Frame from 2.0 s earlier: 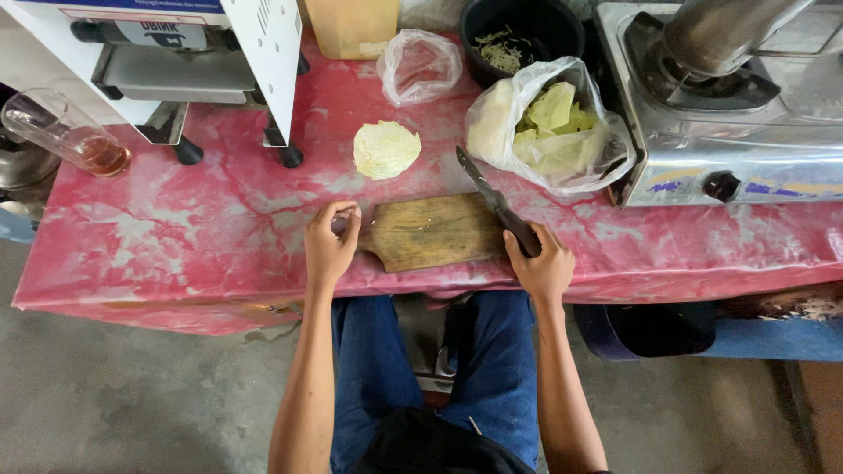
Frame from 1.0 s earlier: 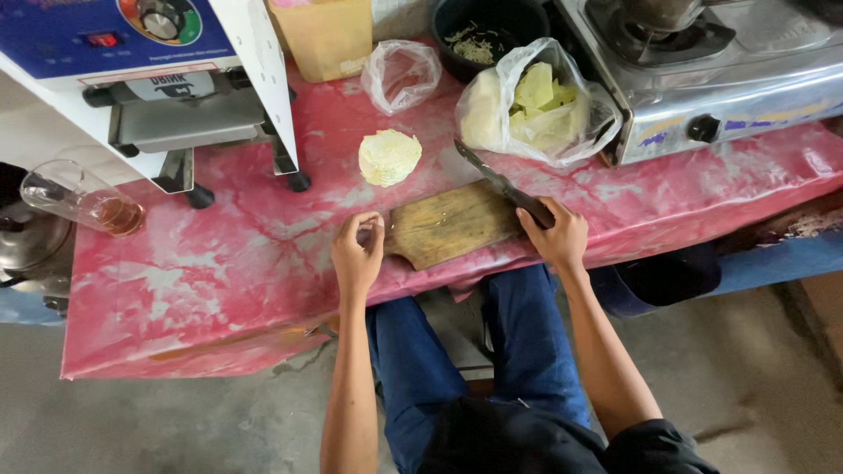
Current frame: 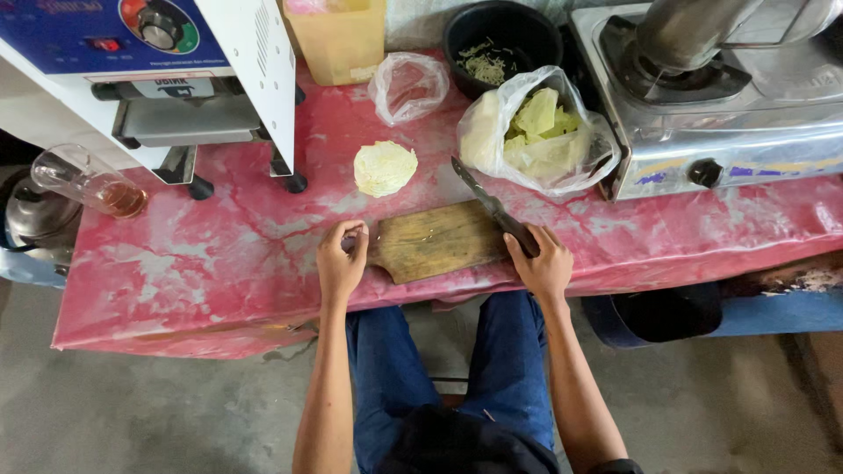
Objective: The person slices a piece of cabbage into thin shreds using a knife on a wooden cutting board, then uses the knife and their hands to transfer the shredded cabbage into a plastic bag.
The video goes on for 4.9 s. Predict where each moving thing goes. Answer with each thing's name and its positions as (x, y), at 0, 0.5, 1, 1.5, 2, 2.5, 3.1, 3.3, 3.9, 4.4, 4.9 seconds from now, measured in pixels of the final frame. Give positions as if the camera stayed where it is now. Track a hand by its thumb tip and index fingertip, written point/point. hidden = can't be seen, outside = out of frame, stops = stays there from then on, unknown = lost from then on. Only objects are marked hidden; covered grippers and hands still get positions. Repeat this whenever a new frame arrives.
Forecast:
black-handled kitchen knife: (495, 207) (498, 204) (499, 201) (484, 210) (478, 213) (449, 231) (441, 214) (457, 220) (446, 235) stops
pale cabbage chunk: (385, 169) (385, 169) (385, 169) (385, 169) (377, 174) (371, 168) (376, 204) (400, 214) (424, 217) stops
left hand: (363, 228)/(360, 223) (364, 225)/(360, 221) (365, 223)/(360, 219) (369, 211)/(343, 201) (387, 174)/(377, 168) (363, 168)/(361, 166) (357, 210)/(355, 199) (378, 215)/(372, 199) (401, 217)/(391, 202) (404, 201)/(394, 198) (400, 199)/(393, 204)
right hand: (508, 234)/(523, 227) (510, 230)/(526, 224) (511, 229)/(525, 224) (501, 233)/(510, 216) (497, 243)/(506, 230) (472, 269)/(463, 272) (460, 247)/(447, 251) (472, 253)/(463, 261) (467, 275)/(459, 261) (462, 276)/(461, 248) (461, 274)/(457, 249)

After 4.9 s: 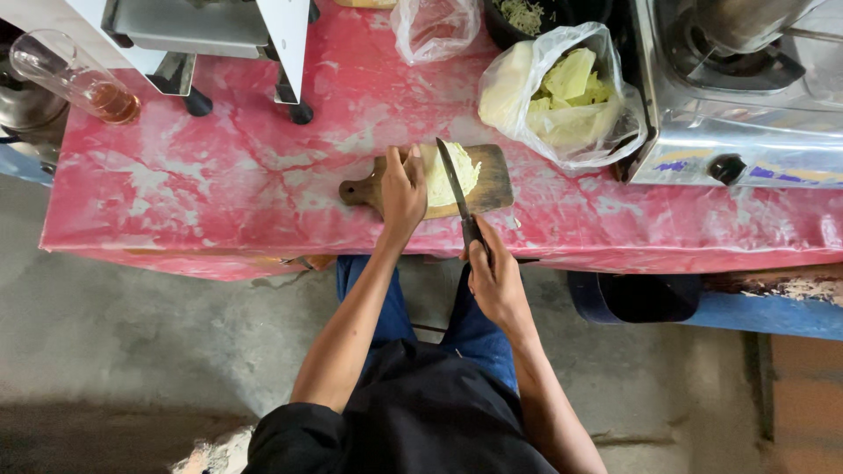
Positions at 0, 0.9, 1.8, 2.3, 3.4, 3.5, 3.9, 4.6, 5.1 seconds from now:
left hand: (419, 151)/(411, 155) (421, 153)/(418, 143) (429, 154)/(421, 148) stops

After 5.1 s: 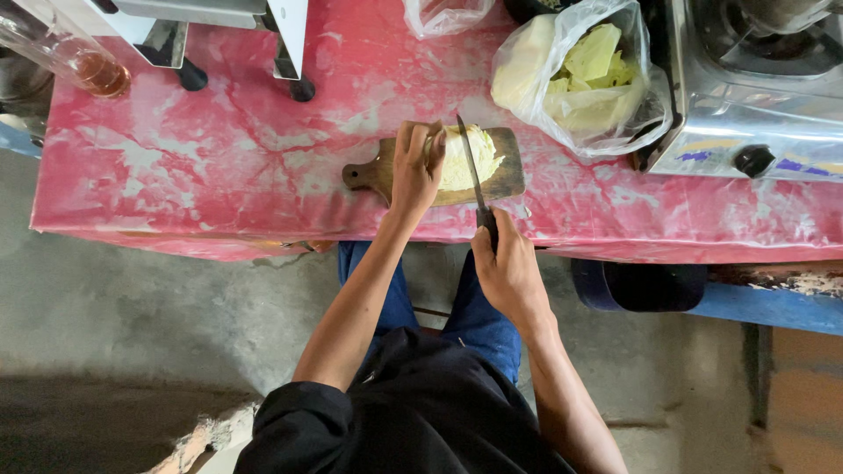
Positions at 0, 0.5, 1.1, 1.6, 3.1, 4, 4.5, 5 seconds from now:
black-handled kitchen knife: (474, 178) (472, 176) (465, 160) (464, 160) (469, 173) (472, 183) (464, 161) (469, 173)
right hand: (481, 228)/(484, 220) (471, 219)/(481, 221) (462, 199)/(474, 204) (462, 196)/(475, 203) (470, 211)/(486, 220) (471, 217)/(486, 227) (461, 201)/(479, 207) (467, 212)/(484, 218)

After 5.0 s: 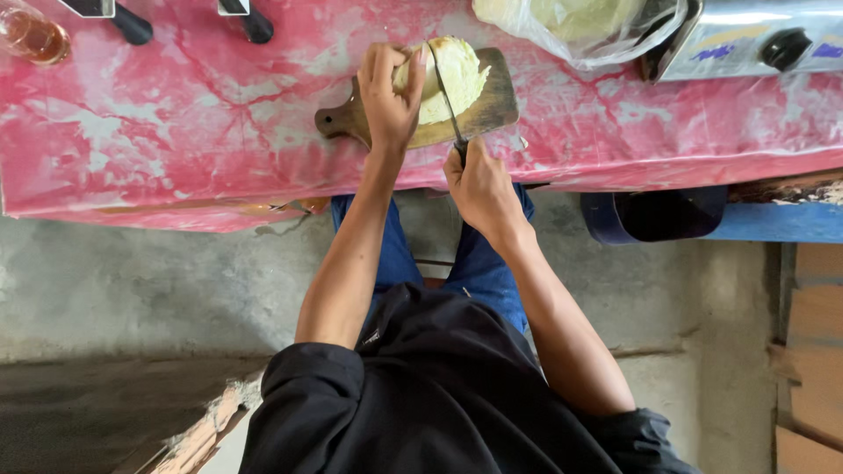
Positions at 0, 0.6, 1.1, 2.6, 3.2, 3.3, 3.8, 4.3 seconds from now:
left hand: (420, 58)/(405, 70) (421, 58)/(404, 67) (421, 57)/(406, 66) (424, 56)/(401, 57) (419, 54)/(398, 58) (422, 55)/(400, 61) (422, 50)/(406, 38) (420, 59)/(410, 45)
right hand: (451, 152)/(471, 158) (445, 130)/(464, 136) (453, 151)/(472, 154) (438, 125)/(457, 130) (451, 146)/(468, 147) (447, 141)/(465, 147) (450, 132)/(469, 136) (448, 136)/(466, 137)

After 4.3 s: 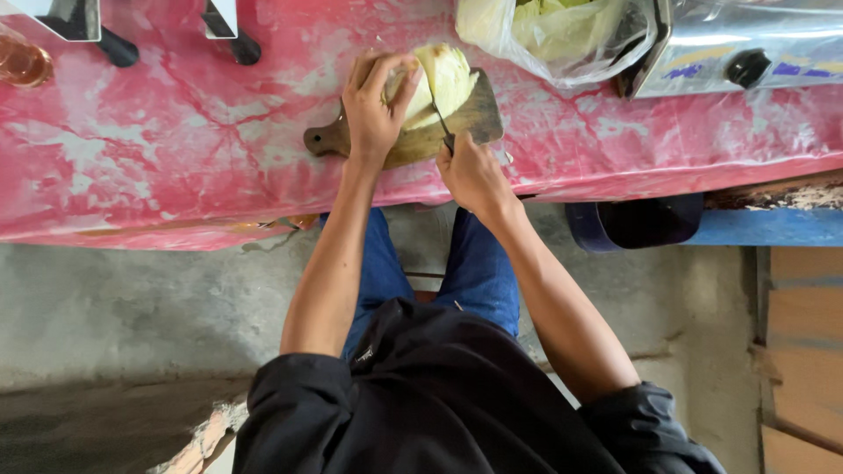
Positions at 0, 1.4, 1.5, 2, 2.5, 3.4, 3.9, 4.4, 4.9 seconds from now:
black-handled kitchen knife: (437, 112) (446, 132) (447, 135) (450, 138) (452, 150) (524, 159) (532, 161) (513, 155) (483, 149)
pale cabbage chunk: (421, 90) (408, 95) (409, 97) (409, 96) (410, 99) (409, 108) stops
pale cabbage wedge: hidden (468, 79) (468, 79) (468, 79) (468, 79) (468, 79) (477, 70) (436, 31) (365, 28)
left hand: (416, 75)/(407, 62) (436, 92)/(407, 65) (436, 92)/(408, 66) (435, 93)/(408, 66) (435, 97)/(407, 70) (476, 50)/(464, 15) (477, 82)/(472, 31) (440, 35)/(424, 9) (383, 39)/(332, 3)
right hand: (444, 148)/(461, 148) (451, 172)/(467, 178) (450, 177)/(467, 181) (452, 178)/(469, 184) (456, 190)/(472, 196) (509, 200)/(506, 212) (519, 198)/(513, 211) (503, 200)/(499, 212) (474, 191)/(472, 203)

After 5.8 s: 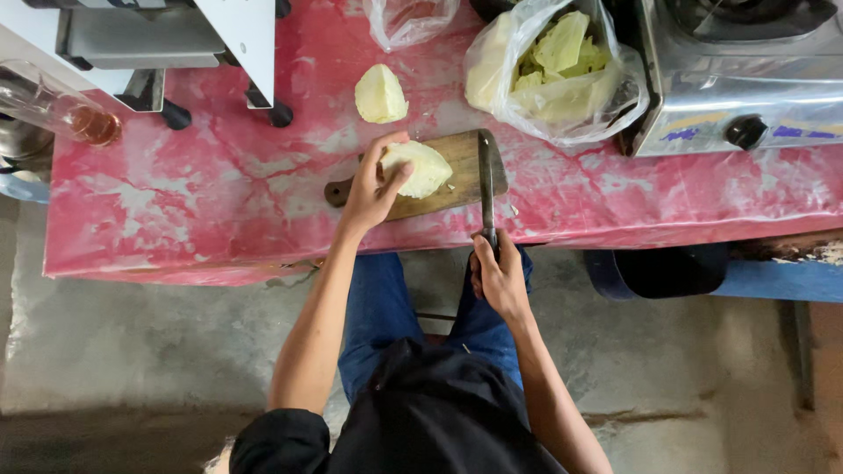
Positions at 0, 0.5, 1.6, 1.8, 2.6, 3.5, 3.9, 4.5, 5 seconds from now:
black-handled kitchen knife: (486, 196) (481, 191) (472, 183) (457, 197) (465, 202) (462, 206) (476, 213) (467, 201) (461, 200)
left hand: (411, 167)/(405, 138) (403, 165)/(395, 142) (430, 182)/(411, 139) (431, 178)/(413, 132) (440, 179)/(439, 136) (441, 178)/(442, 135) (441, 179)/(440, 134) (438, 182)/(437, 133) (434, 180)/(429, 130)
right hand: (478, 238)/(476, 242) (468, 234)/(465, 225) (468, 217)/(475, 192) (458, 235)/(467, 212) (465, 235)/(471, 227) (463, 238)/(479, 242) (478, 242)/(491, 249) (471, 234)/(479, 242) (463, 235)/(473, 243)

